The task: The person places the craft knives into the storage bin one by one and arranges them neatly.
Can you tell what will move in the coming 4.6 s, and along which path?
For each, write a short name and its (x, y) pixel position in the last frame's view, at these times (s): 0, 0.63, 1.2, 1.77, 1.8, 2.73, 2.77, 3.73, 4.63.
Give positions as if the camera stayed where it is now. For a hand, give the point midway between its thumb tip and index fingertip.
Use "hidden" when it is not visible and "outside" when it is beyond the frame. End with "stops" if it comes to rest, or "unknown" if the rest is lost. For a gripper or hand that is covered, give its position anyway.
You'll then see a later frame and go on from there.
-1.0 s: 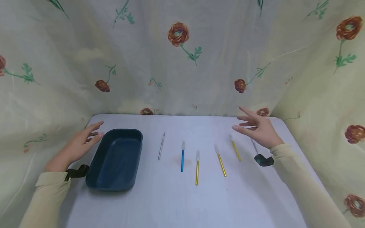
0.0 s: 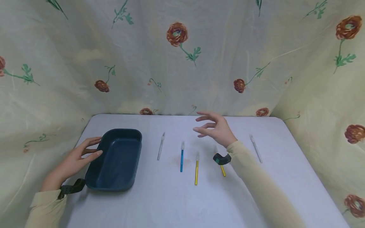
left hand: (111, 142) (111, 149) stops
right hand: (200, 121) (180, 129) (171, 134) (166, 136) (166, 137) (164, 139) (164, 139) (167, 139) (166, 133)

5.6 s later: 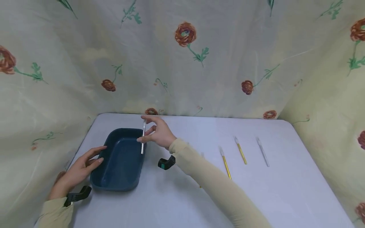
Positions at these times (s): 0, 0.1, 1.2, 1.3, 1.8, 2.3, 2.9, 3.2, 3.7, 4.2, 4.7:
silver craft knife: (143, 137) (139, 139) (119, 150) (117, 151) (117, 155) stops
right hand: (146, 127) (142, 128) (126, 139) (125, 140) (125, 145) (125, 146) (124, 146) (124, 145) (123, 138) (123, 127) (126, 127)

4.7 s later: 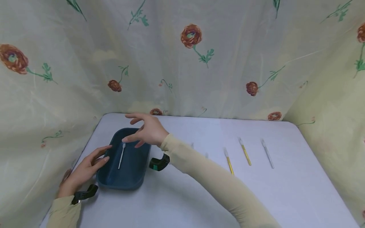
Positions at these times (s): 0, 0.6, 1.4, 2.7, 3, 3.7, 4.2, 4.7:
right hand: (132, 127) (151, 124) (185, 126) (195, 144) (195, 145) (191, 146) stops

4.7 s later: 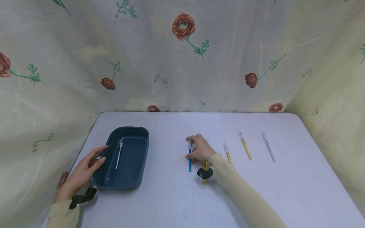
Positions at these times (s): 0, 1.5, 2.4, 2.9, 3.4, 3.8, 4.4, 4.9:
blue craft knife: (190, 156) (185, 151) (164, 146) (150, 148) (140, 146) (136, 146) (127, 146) (123, 150)
right hand: (190, 145) (187, 139) (166, 132) (153, 134) (144, 132) (140, 132) (132, 133) (130, 138)

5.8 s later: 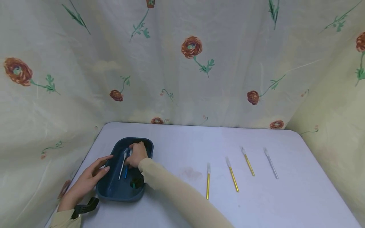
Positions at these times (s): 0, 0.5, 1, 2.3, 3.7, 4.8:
right hand: (135, 152) (136, 153) (135, 154) (135, 151) (132, 137) (159, 136)

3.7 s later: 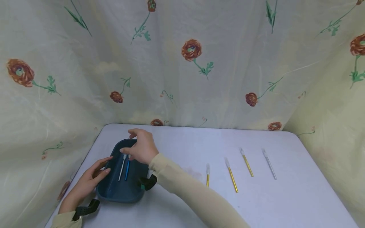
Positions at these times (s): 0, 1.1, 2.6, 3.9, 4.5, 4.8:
right hand: (133, 138) (160, 136) (202, 148) (209, 167) (208, 168) (207, 169)

